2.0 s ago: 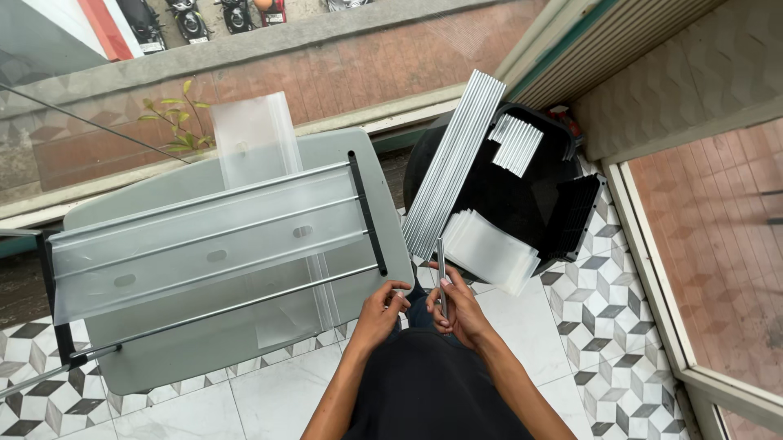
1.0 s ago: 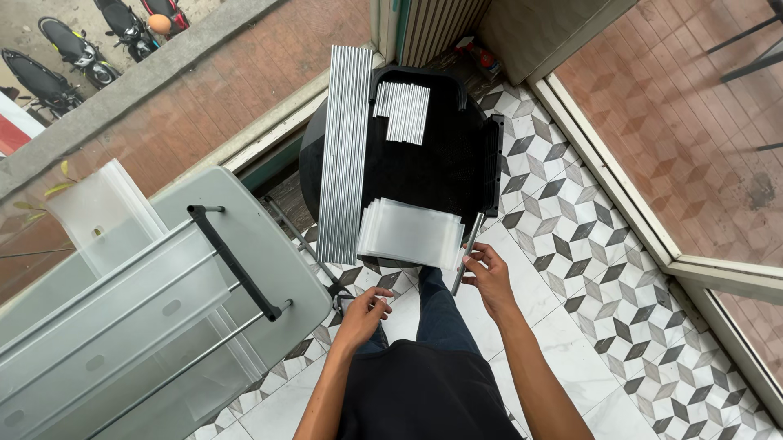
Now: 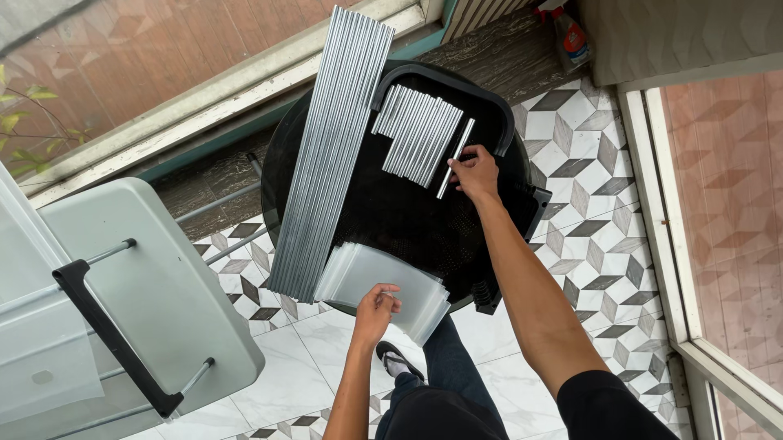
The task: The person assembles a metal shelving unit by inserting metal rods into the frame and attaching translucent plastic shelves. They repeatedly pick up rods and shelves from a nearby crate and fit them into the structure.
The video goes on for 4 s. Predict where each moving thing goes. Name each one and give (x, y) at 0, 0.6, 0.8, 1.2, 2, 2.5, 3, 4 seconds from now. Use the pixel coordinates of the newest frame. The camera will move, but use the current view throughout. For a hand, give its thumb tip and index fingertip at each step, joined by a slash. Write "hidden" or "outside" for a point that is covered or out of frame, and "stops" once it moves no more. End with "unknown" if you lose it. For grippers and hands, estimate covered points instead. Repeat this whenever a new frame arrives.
left hand: (388, 297)/(398, 290) (394, 328)/(403, 323) (381, 344)/(391, 338) (338, 406)/(349, 398) outside outside outside outside
right hand: (451, 162)/(462, 154) (452, 168)/(464, 149) (444, 204)/(454, 185) (404, 304)/(404, 283) outside outside outside outside

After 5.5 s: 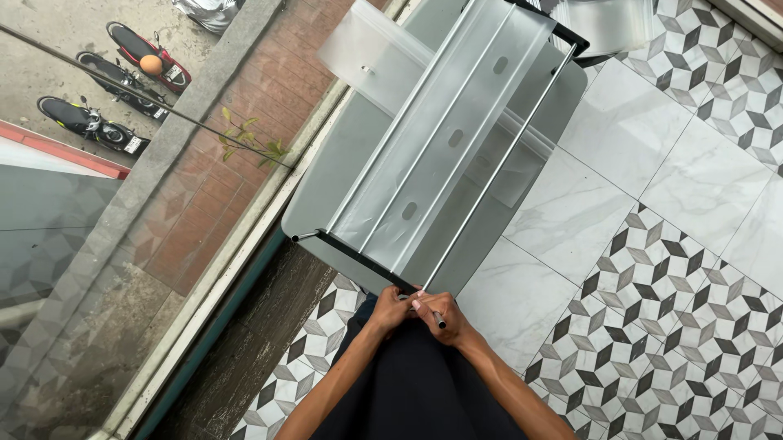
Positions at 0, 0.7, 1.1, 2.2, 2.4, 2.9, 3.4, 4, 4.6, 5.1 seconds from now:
short metal rod: (436, 317) (423, 308) (442, 298) (449, 311) (432, 309) (429, 308) (427, 309) (433, 312) (434, 296) (436, 296)
metal rack frame with translucent shelf: (458, 144) (458, 144) (459, 103) (477, 120) (473, 117) (469, 119) (469, 119) (475, 120) (463, 113) (465, 114)
left hand: (421, 293)/(421, 293) (407, 297)/(397, 295) (425, 294)/(433, 270) (434, 303)/(424, 292) (431, 302)/(425, 293) (427, 301)/(419, 292) (424, 298)/(418, 290) (436, 299)/(426, 292) (427, 278)/(428, 269) (426, 280)/(422, 271)
right hand: (414, 301)/(422, 320) (405, 295)/(418, 312) (437, 280)/(435, 290) (438, 275)/(439, 310) (414, 286)/(436, 315) (414, 281)/(427, 311) (414, 280)/(425, 309) (423, 285)/(434, 315) (432, 270)/(423, 284) (424, 264)/(430, 296)

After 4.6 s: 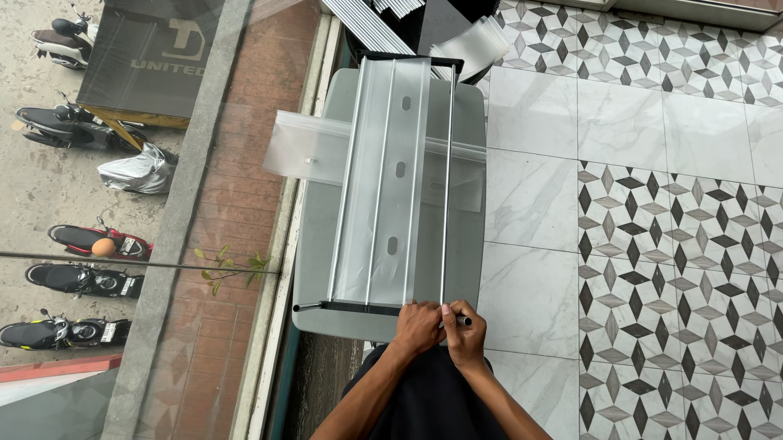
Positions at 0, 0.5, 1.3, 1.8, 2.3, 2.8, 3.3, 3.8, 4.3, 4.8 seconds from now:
short metal rod: (460, 319) (461, 322) (498, 296) (558, 274) (601, 252) (571, 169) (558, 79) (539, 17) (503, 2) (458, 6)
left hand: (447, 320)/(444, 312) (448, 323)/(440, 317) (441, 312)/(440, 295) (534, 265)/(528, 257) (583, 227)/(575, 220) (550, 142)/(543, 141) (539, 59)/(528, 61) (513, 16)/(504, 23) (486, 16)/(481, 18) (456, 18)/(454, 26)
right hand: (447, 306)/(447, 324) (438, 306)/(458, 331) (491, 298)/(486, 273) (564, 284)/(541, 277) (606, 263)/(585, 267) (584, 180)/(564, 188) (568, 85)/(554, 97) (549, 15)/(540, 29) (509, 4)/(501, 10) (464, 8)/(457, 10)

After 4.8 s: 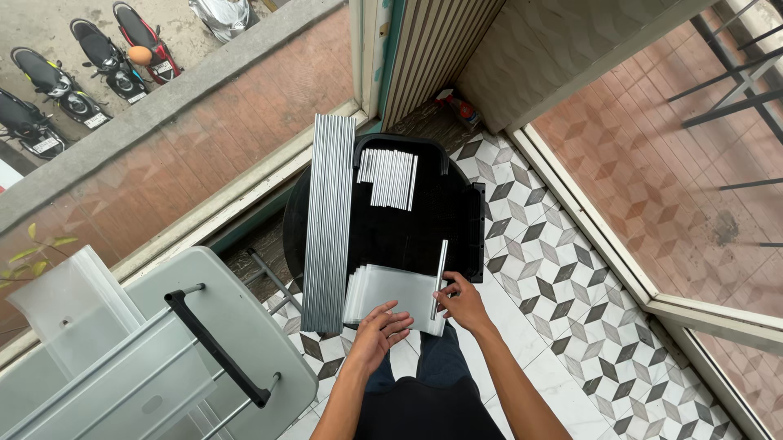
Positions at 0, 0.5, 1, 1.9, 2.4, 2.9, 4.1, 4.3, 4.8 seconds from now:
short metal rod: (438, 280) (427, 203) (411, 187) (405, 183) (406, 179) hidden hidden hidden hidden
left hand: (388, 311)/(396, 302) (401, 246)/(402, 242) (395, 226)/(392, 225) (395, 220)/(398, 218) (394, 233)/(397, 228) (399, 317)/(414, 312) outside outside outside
right hand: (434, 293)/(440, 276) (421, 212)/(428, 200) (407, 199)/(416, 187) (404, 191)/(411, 177) (408, 196)/(415, 181) (420, 277)/(417, 264) outside outside outside

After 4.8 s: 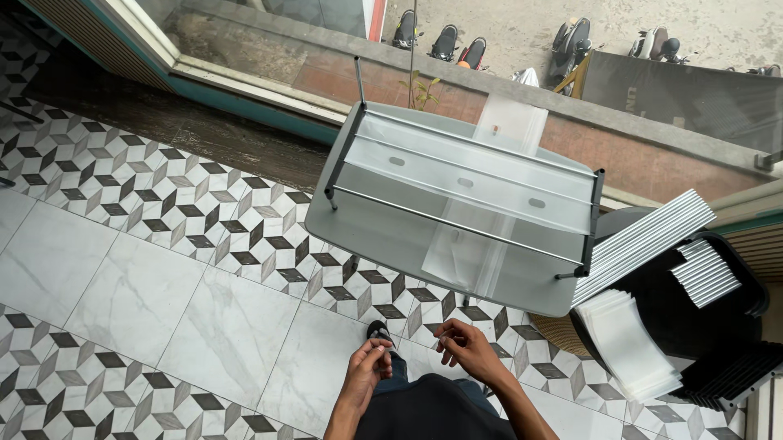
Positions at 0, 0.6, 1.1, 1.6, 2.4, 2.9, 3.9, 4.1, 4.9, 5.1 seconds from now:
short metal rod: (360, 79) (360, 79) (360, 79) (367, 92) (356, 78) (354, 75) (348, 76) (334, 152) (351, 224) (362, 284)
metal rack frame with translucent shelf: (464, 191) (464, 191) (464, 191) (464, 191) (489, 202) (483, 204) (478, 196) (476, 191) (454, 181) (454, 181)
left hand: (381, 347)/(389, 346) (325, 260)/(333, 260) (330, 189)/(339, 192) (339, 168)/(348, 169) (374, 136)/(378, 129) (371, 131)/(377, 127) (375, 126)/(371, 122) (376, 119)/(372, 115) (312, 220)/(320, 223) (321, 290)/(324, 298)
right hand: (441, 338)/(437, 338) (380, 257)/(376, 258) (372, 140)/(375, 133) (366, 90)/(365, 110) (359, 80)/(358, 109) (357, 75)/(354, 104) (363, 81)/(361, 113) (350, 154)/(341, 182) (371, 236)/(397, 232) (376, 280)/(405, 279)

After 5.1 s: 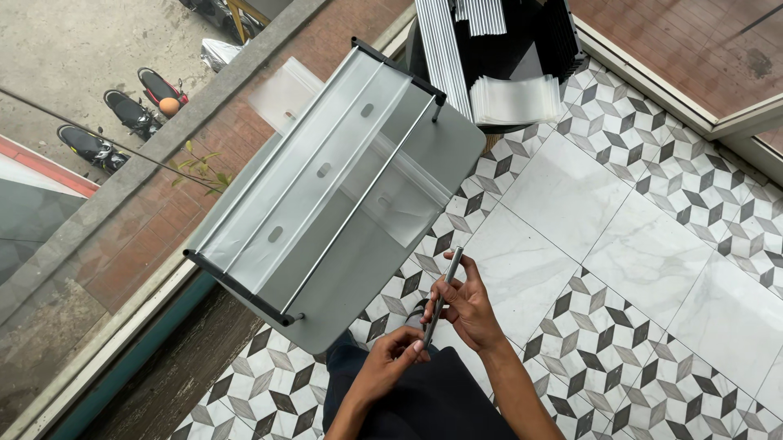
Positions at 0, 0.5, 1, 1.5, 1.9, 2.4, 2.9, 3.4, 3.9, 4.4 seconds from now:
short metal rod: (442, 297) (563, 263) (609, 174) (651, 112) (674, 55) (627, 9) (564, 15) (515, 28) (503, 22) (501, 21)
left hand: (422, 343)/(428, 342) (531, 301)/(532, 299) (574, 210)/(577, 212) (594, 132)/(600, 136) (607, 96)/(609, 101) (595, 62)/(596, 65) (555, 53)/(556, 54) (531, 62)/(512, 56) stops
right hand: (441, 281)/(445, 253) (564, 262)/(556, 243) (605, 187)/(594, 182) (651, 121)/(640, 123) (677, 61)/(663, 66) (635, 13)/(623, 21) (567, 20)/(563, 24) (516, 33)/(517, 33) (505, 28)/(507, 25) (506, 26)/(505, 25)

